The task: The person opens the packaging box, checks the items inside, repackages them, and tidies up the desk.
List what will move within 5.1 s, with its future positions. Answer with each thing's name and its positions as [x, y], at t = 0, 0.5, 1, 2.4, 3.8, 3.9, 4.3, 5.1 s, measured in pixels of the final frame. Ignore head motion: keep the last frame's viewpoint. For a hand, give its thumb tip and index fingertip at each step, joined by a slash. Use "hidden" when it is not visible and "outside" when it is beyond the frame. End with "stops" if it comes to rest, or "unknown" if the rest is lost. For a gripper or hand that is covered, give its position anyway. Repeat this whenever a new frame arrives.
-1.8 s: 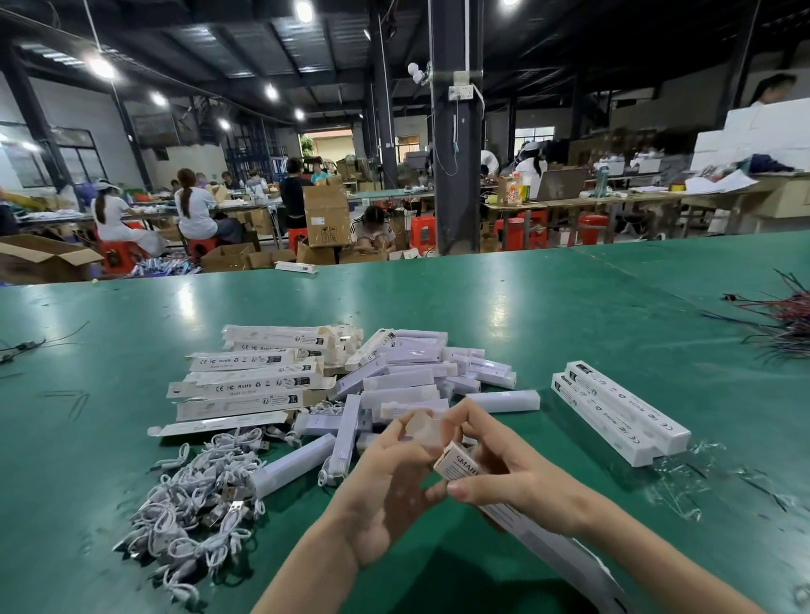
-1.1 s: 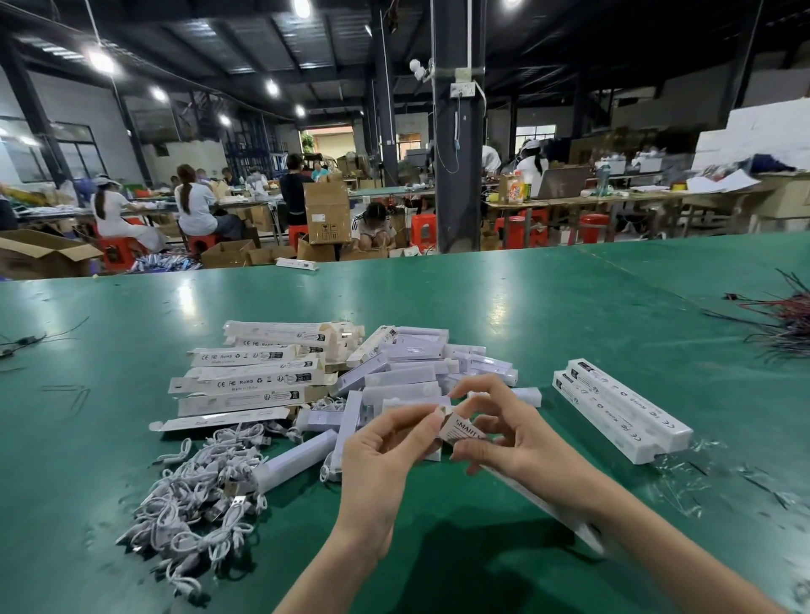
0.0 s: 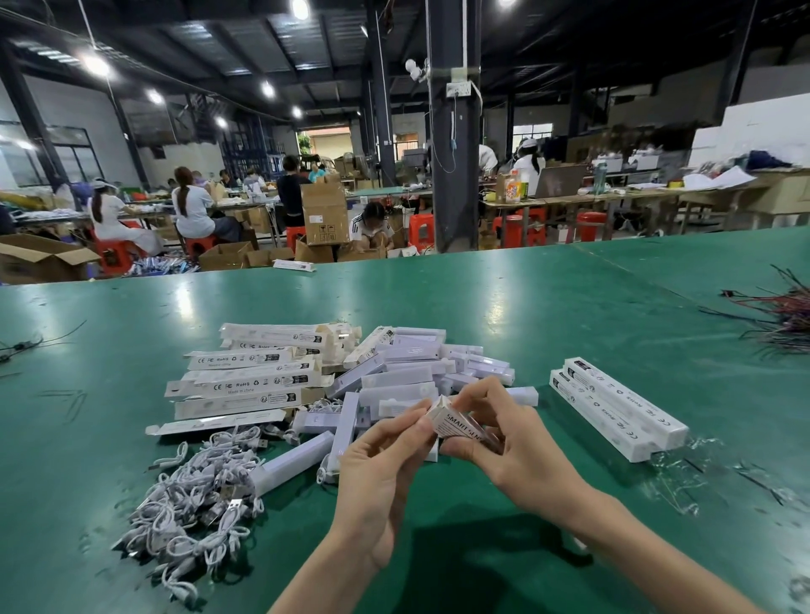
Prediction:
white printed packaging box: [494, 453] [473, 440] [468, 434] [430, 416] [380, 413] [380, 411] [391, 417] [407, 420]
white LED light bar: hidden hidden [408, 447] [408, 447] [420, 456] [421, 464] [499, 377] [486, 383]
left hand: [431, 433]/[429, 418] [439, 430]/[436, 413] [450, 438]/[450, 426] [349, 406]/[352, 409] [402, 417]/[392, 404] [394, 419]/[388, 405] [400, 423]/[402, 401] [420, 432]/[429, 396]
right hand: [438, 440]/[457, 410] [448, 436]/[451, 412] [455, 443]/[460, 423] [450, 436]/[460, 381] [423, 474]/[430, 450] [432, 467]/[435, 453] [545, 350]/[527, 344] [534, 363]/[512, 338]

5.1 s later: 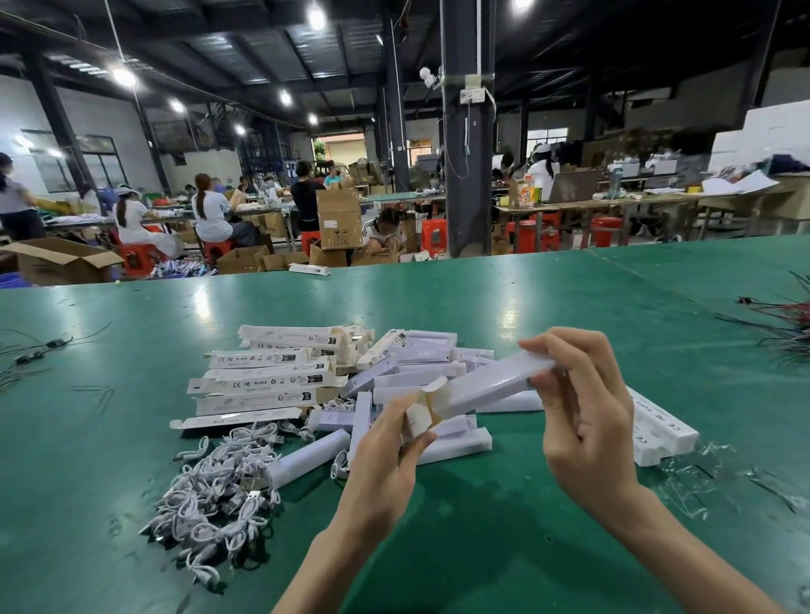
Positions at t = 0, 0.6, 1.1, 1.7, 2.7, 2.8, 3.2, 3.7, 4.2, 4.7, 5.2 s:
white printed packaging box: [418, 418] [428, 421] [428, 427] [428, 440] hidden hidden hidden [413, 425] [384, 392] [391, 400] [391, 401]
white LED light bar: [494, 382] [497, 379] [494, 390] [471, 409] hidden hidden hidden hidden hidden hidden hidden
coiled white USB cable: hidden hidden hidden hidden hidden hidden [288, 533] [406, 395] [449, 350] [426, 362] [431, 368]
left hand: [430, 430]/[439, 395] [434, 436]/[441, 409] [451, 433]/[439, 410] [459, 436]/[441, 397] unknown
right hand: [540, 364]/[519, 340] [571, 393]/[507, 369] [566, 400]/[503, 383] [512, 404]/[477, 379] unknown

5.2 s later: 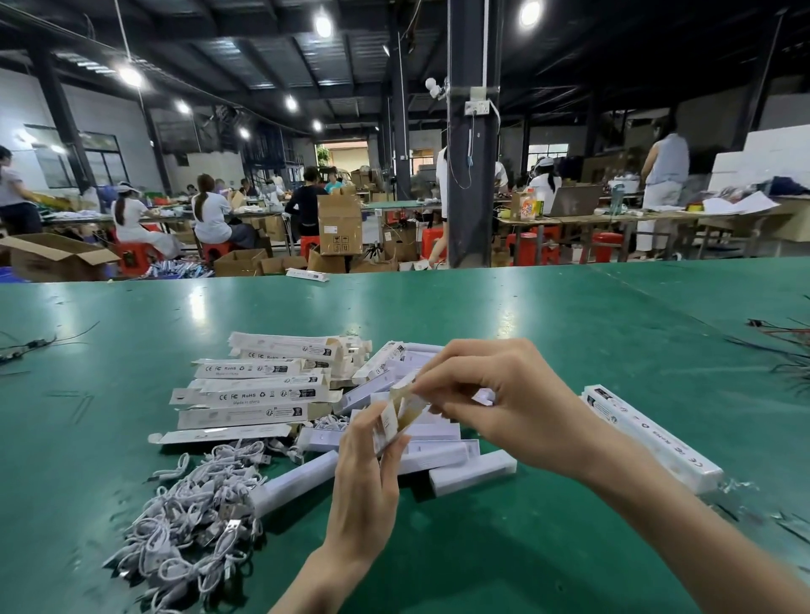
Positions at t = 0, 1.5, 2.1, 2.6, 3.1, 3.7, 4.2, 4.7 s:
white printed packaging box: [390, 425] [392, 427] [389, 432] [404, 437] [402, 432] [396, 437] [412, 472] [428, 489]
coiled white USB cable: [437, 394] [409, 409] hidden hidden hidden hidden hidden hidden
left hand: [406, 440]/[393, 406] [411, 440]/[410, 396] [410, 434]/[390, 384] [423, 445]/[406, 394] [416, 439]/[402, 411] [425, 428]/[417, 411] [437, 450]/[436, 429] [445, 455]/[443, 439]
right hand: [430, 395]/[414, 393] [417, 403]/[405, 410] [414, 404]/[393, 391] [421, 411]/[407, 362] [425, 439]/[395, 400] [397, 408]/[409, 338] [420, 384]/[417, 373] [425, 396]/[413, 405]

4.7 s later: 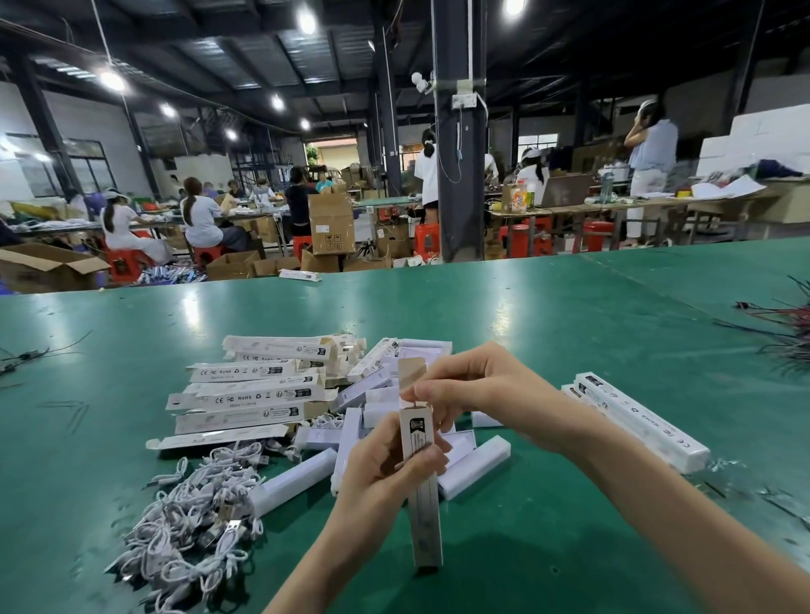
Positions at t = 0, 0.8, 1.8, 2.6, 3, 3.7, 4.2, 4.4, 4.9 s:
white printed packaging box: [421, 481] [414, 481] [410, 488] [465, 413] [621, 411] [624, 435] [647, 435] [649, 434] [632, 440]
closed white printed box: [642, 419] [642, 419] [642, 419] [642, 419] hidden hidden hidden hidden [636, 434]
left hand: [437, 447]/[436, 432] [433, 443]/[435, 430] [430, 430]/[428, 427] [433, 443]/[429, 421] [387, 428]/[400, 419] [396, 442]/[405, 427] [400, 444]/[406, 428] stops
right hand: [415, 391]/[404, 400] [409, 393]/[408, 390] [412, 410]/[396, 393] [451, 384]/[464, 378] [604, 394]/[619, 384] [578, 435]/[597, 383] [602, 403]/[626, 387] [615, 381]/[616, 384] [567, 423]/[617, 388]

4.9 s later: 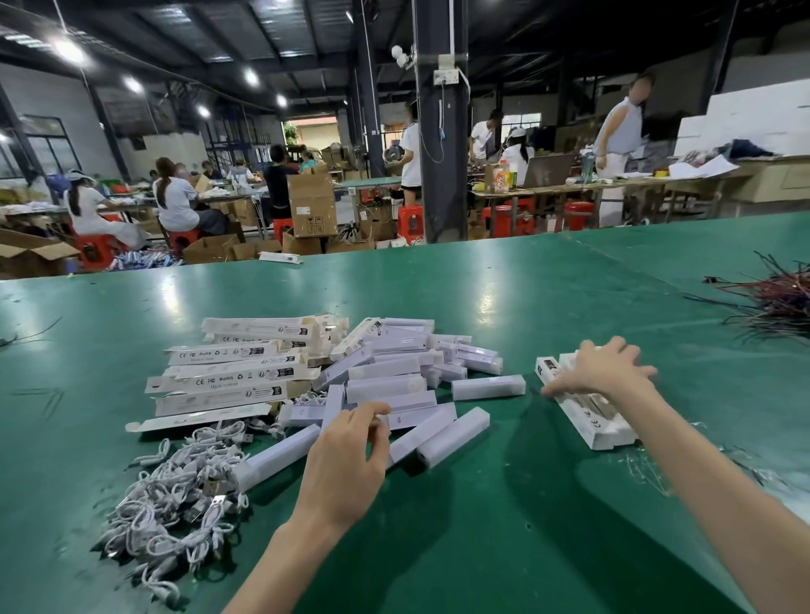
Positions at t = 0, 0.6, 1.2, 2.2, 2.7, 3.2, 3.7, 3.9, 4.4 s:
white printed packaging box: [229, 377] [229, 377] [229, 377] [229, 377] [234, 375] [232, 374] [468, 396] [468, 408] [474, 417]
closed white printed box: [607, 400] [629, 404] [635, 404] [623, 410] [623, 392] stops
left hand: [386, 420]/[393, 406] [441, 457]/[458, 448] [640, 459]/[653, 443] [444, 383]/[460, 378] [265, 383]/[267, 357] [272, 371]/[270, 348] [447, 400]/[436, 372] [456, 417]/[450, 389] [471, 431]/[475, 380]
right hand: [544, 394]/[592, 359] [551, 394]/[604, 361] [533, 367]/[553, 362] [533, 360]/[555, 351] [530, 388]/[515, 372] [544, 402]/[512, 380] [475, 418]/[455, 394] [463, 417]/[450, 383] [471, 404]/[461, 396]

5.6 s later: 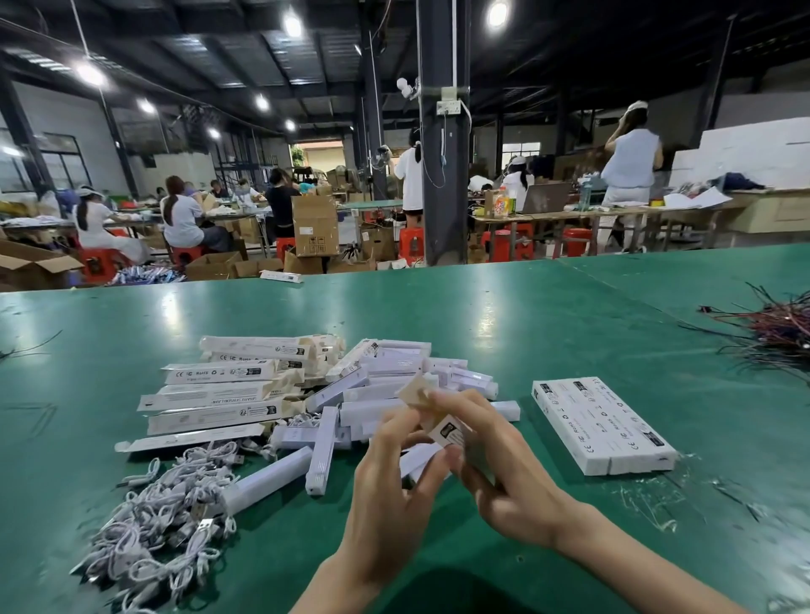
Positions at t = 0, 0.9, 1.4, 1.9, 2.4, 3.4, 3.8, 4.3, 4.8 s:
white printed packaging box: [443, 428] [475, 441] [491, 448] [499, 453] [502, 457] [423, 435] [375, 425] [365, 425] [365, 424]
white LED light bar: [419, 458] [419, 458] [419, 458] [419, 458] [419, 458] [419, 458] [419, 458] [431, 459] [471, 370]
left hand: [453, 441]/[428, 397] [456, 444]/[456, 423] [446, 443]/[450, 433] [453, 449]/[451, 455] [469, 464]/[467, 439] [414, 441]/[418, 394] [391, 434]/[382, 395] [379, 430]/[371, 390] [377, 430]/[368, 389]
right hand: [456, 447]/[427, 384] [480, 451]/[452, 400] [481, 460]/[447, 397] [481, 462]/[444, 398] [477, 470]/[444, 401] [444, 441]/[433, 405] [434, 465]/[421, 417] [445, 465]/[433, 441] [497, 377]/[513, 341]

